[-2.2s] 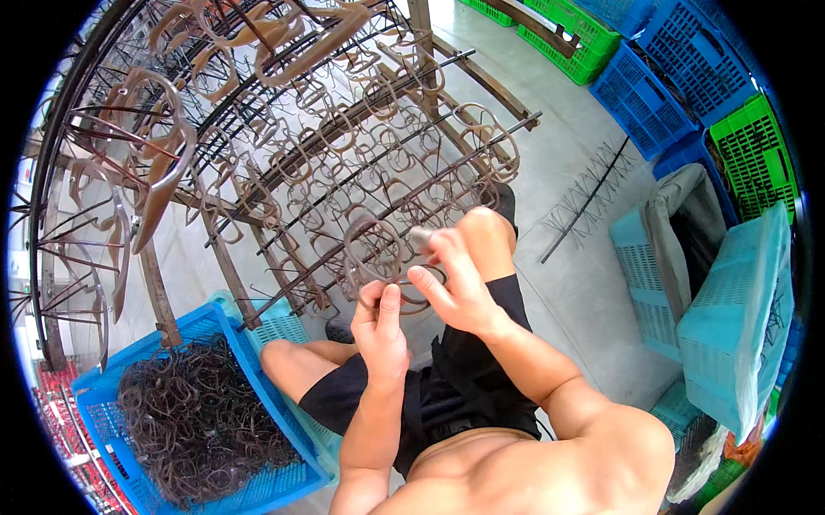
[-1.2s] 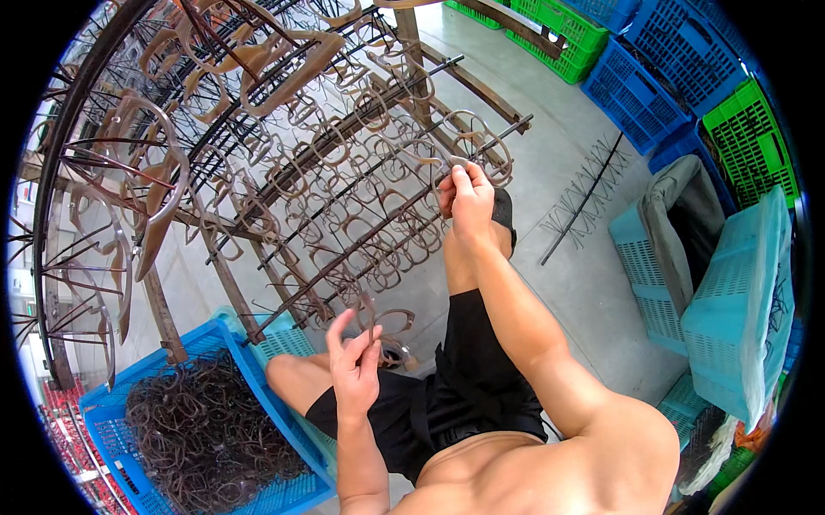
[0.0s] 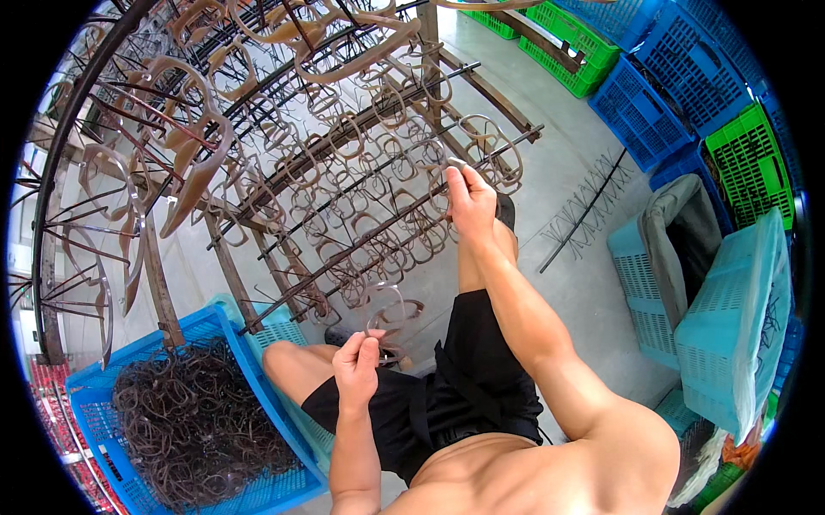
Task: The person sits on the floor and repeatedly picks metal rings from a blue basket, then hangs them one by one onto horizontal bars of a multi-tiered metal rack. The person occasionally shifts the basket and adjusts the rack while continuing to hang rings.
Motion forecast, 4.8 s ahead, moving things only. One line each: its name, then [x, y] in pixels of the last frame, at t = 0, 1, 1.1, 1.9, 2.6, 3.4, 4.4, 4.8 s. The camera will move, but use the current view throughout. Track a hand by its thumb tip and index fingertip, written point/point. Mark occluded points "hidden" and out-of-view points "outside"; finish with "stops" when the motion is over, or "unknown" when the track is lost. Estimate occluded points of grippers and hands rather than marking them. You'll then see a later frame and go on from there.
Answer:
brown translucent eyeglass frame: [436, 174] [448, 166] [448, 167] [453, 176] stops
brown translucent eyeglass frame: [384, 313] [408, 326] [408, 326] [397, 303] [407, 209] [399, 206] [410, 204] [410, 204]
brown translucent eyeglass frame: [391, 335] [403, 353] [403, 354] [355, 324] [353, 391] [336, 372] [351, 346] [371, 242]
left hand: [372, 339]/[381, 335] [384, 354]/[383, 346] [384, 354]/[383, 346] [338, 338]/[340, 326] [323, 397]/[318, 389] [326, 382]/[314, 364] [337, 347]/[342, 334] [249, 374]/[239, 376]
right hand: [450, 171]/[446, 168] [460, 181]/[467, 163] [459, 182]/[466, 164] [409, 285]/[404, 283] [419, 195]/[416, 206] [403, 196]/[399, 200] [349, 326]/[337, 287] [394, 238]/[385, 240]

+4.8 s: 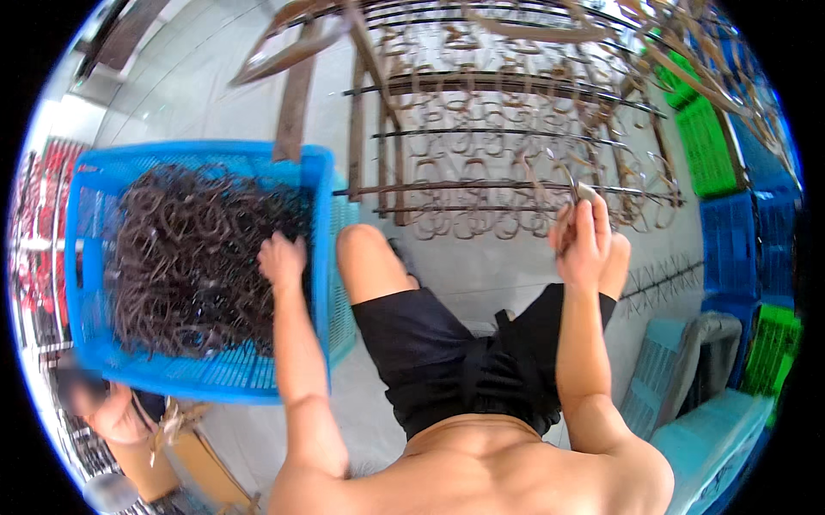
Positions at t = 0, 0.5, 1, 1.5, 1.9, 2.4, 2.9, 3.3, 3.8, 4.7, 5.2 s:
brown translucent eyeglass frame: [554, 193] [528, 174] [530, 167] [517, 165] [529, 175] [526, 178] [522, 182] stops
brown translucent eyeglass frame: hidden hidden hidden hidden hidden [310, 286] [397, 226] [462, 170] [465, 173] [457, 169] [442, 176]
brown translucent eyeglass frame: hidden hidden hidden hidden hidden [310, 296] [367, 284] [410, 275] [422, 243] stops
left hand: [298, 241]/[283, 238] [301, 302]/[290, 287] [292, 321]/[297, 309] [298, 318]/[299, 301] [287, 301]/[288, 293] [285, 271]/[279, 253] [416, 310]/[430, 283] [397, 214]/[401, 208] [437, 184]/[438, 178] [436, 192]/[429, 183] [419, 192]/[426, 194]
right hand: [575, 204]/[564, 201] [551, 173]/[540, 184] [547, 169]/[536, 182] [527, 171]/[523, 176] [533, 177]/[531, 175] [343, 283]/[332, 269] [438, 255]/[429, 254] [496, 205]/[493, 191] [477, 186]/[475, 184] [469, 178]/[466, 179] [452, 183]/[449, 183]

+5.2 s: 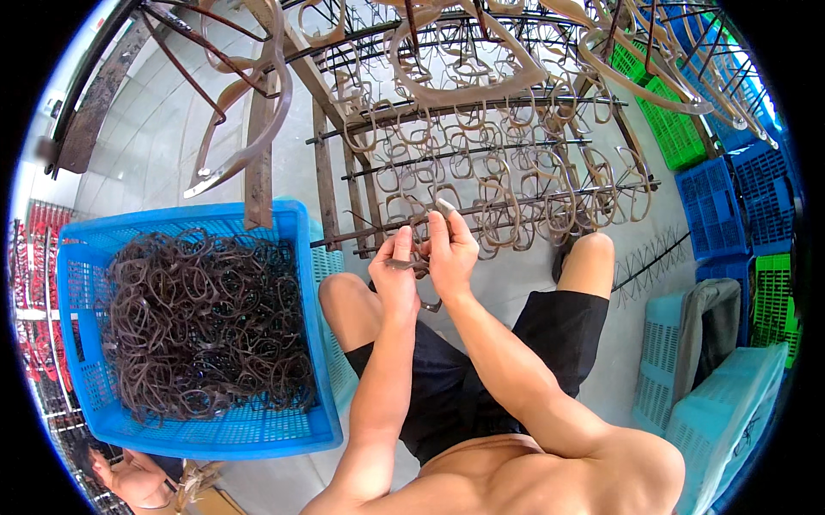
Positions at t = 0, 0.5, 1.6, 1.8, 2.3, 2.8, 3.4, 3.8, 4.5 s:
brown translucent eyeglass frame: [418, 279] [411, 304] [390, 212] [386, 213] [382, 215] [382, 210] [366, 221] hidden hidden
black metal hanging rod with prongs: [487, 209] [487, 209] [487, 209] [487, 209] [487, 209] [487, 209] [492, 203] [502, 207] [527, 87]
left hand: [403, 231]/[410, 231] [383, 261]/[396, 261] [358, 233]/[365, 228] [359, 234]/[366, 230] [354, 236]/[361, 242] [357, 233]/[363, 237] [337, 248]/[334, 239] [343, 244]/[338, 234] [263, 163]/[253, 137]
right hand: [433, 217]/[431, 217] [453, 251]/[455, 241] [397, 228]/[395, 227] [391, 230]/[390, 225] [383, 237]/[385, 218] [386, 234]/[388, 214] [647, 201]/[654, 184] [669, 191]/[666, 182] [681, 111]/[676, 99]

